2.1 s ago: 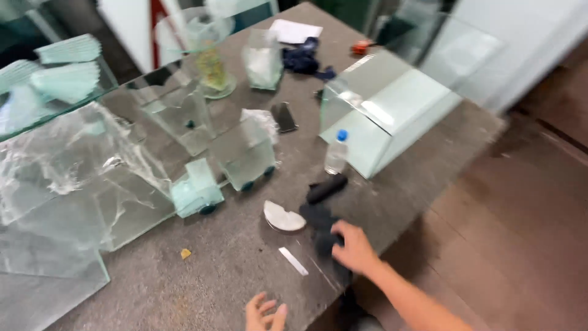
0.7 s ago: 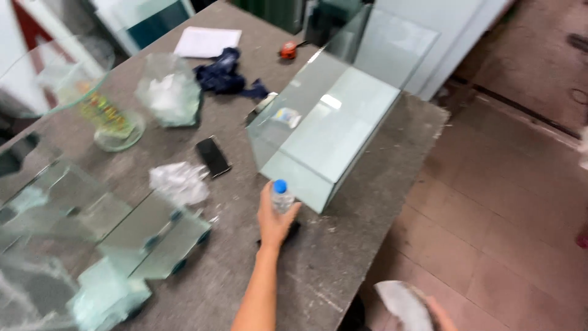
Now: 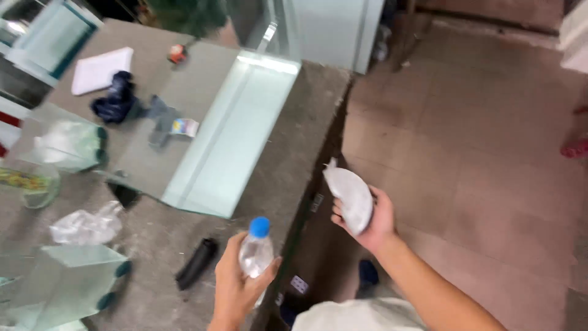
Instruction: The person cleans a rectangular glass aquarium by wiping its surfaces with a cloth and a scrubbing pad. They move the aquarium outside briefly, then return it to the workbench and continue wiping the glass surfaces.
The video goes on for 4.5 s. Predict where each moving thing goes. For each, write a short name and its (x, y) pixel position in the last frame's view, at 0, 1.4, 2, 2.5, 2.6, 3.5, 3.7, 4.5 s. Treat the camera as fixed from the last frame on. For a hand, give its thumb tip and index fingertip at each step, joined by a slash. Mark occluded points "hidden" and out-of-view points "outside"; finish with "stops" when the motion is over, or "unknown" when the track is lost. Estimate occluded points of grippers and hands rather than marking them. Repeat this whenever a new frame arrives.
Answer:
clear water bottle with blue cap: (256, 252) (365, 241) (367, 225) (197, 293) (162, 307) (117, 305) stops
half-round scrubbing pad: (350, 198) (412, 193) (403, 195) (320, 187) (267, 194) (201, 132) (183, 169) (213, 95)
left hand: (278, 260)/(254, 239) (399, 253)/(379, 229) (406, 235)/(377, 213) (208, 276)/(176, 298) (171, 286)/(144, 312) (205, 240)/(145, 240) (190, 208)/(129, 203) (124, 155)/(93, 169)
right hand: (364, 187)/(339, 185) (429, 188)/(400, 183) (421, 187)/(403, 182) (321, 201)/(317, 172) (272, 207)/(264, 176) (202, 140)/(208, 115) (188, 185)/(189, 156) (218, 113)/(219, 86)

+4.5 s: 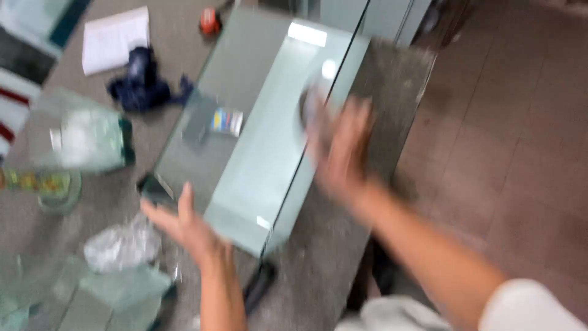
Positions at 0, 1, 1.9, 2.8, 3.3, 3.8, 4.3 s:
half-round scrubbing pad: (313, 115) (262, 255) (345, 64) outside outside outside (370, 9)
left hand: (187, 189)/(143, 203) (173, 208)/(161, 209) (229, 162)/(167, 147) (233, 97)/(195, 93) unknown
right hand: (313, 137)/(319, 101) (262, 288)/(262, 242) (349, 72)/(352, 35) outside (375, 7)/outside outside (377, 8)/outside

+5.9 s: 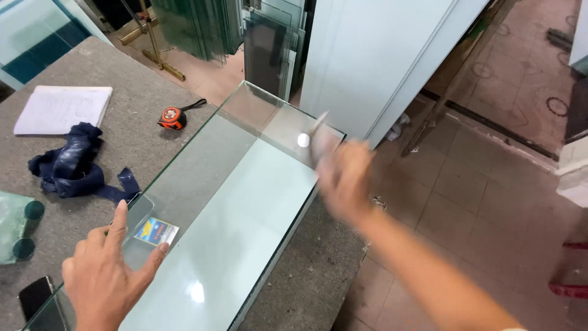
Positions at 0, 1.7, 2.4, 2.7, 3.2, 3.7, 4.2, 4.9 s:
half-round scrubbing pad: (322, 144) (282, 233) outside outside outside outside outside outside
left hand: (167, 245)/(124, 202) outside outside outside outside outside outside outside
right hand: (329, 176)/(332, 151) (270, 257)/(277, 215) outside outside outside outside outside outside

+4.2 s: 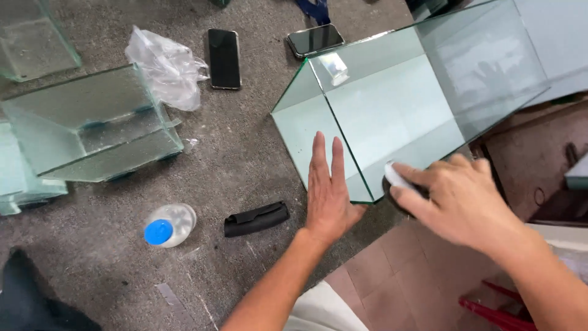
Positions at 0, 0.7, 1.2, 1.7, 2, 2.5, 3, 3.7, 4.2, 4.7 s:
half-round scrubbing pad: (400, 185) (412, 167) (438, 159) (407, 171) (384, 173) (453, 144) (476, 119) (435, 143) (492, 121) (452, 133)
left hand: (369, 204)/(336, 140) (374, 201)/(360, 137) (381, 198)/(355, 138) (389, 195)/(344, 138) (368, 194)/(342, 135) (382, 202)/(343, 140) (394, 189)/(347, 137) (385, 188)/(342, 140) (381, 185)/(334, 136) unknown
right hand: (398, 187)/(395, 165) (416, 168)/(433, 158) (439, 155)/(446, 138) (405, 181)/(402, 156) (387, 184)/(382, 157) (440, 158)/(445, 151) (462, 145)/(467, 129) (445, 137)/(443, 137) (473, 122)/(476, 118) (469, 133)/(465, 132)

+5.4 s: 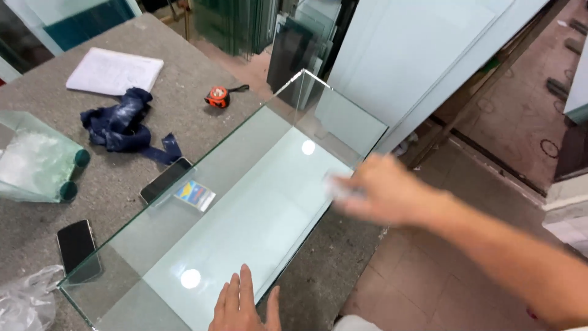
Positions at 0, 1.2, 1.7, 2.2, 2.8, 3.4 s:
half-round scrubbing pad: (339, 188) (405, 132) (388, 162) (366, 165) (373, 173) (322, 204)
right hand: (335, 191)/(330, 175) (384, 133)/(416, 122) (381, 152)/(397, 154) (365, 166)/(352, 163) (351, 180)/(345, 180) (307, 217)/(333, 215)

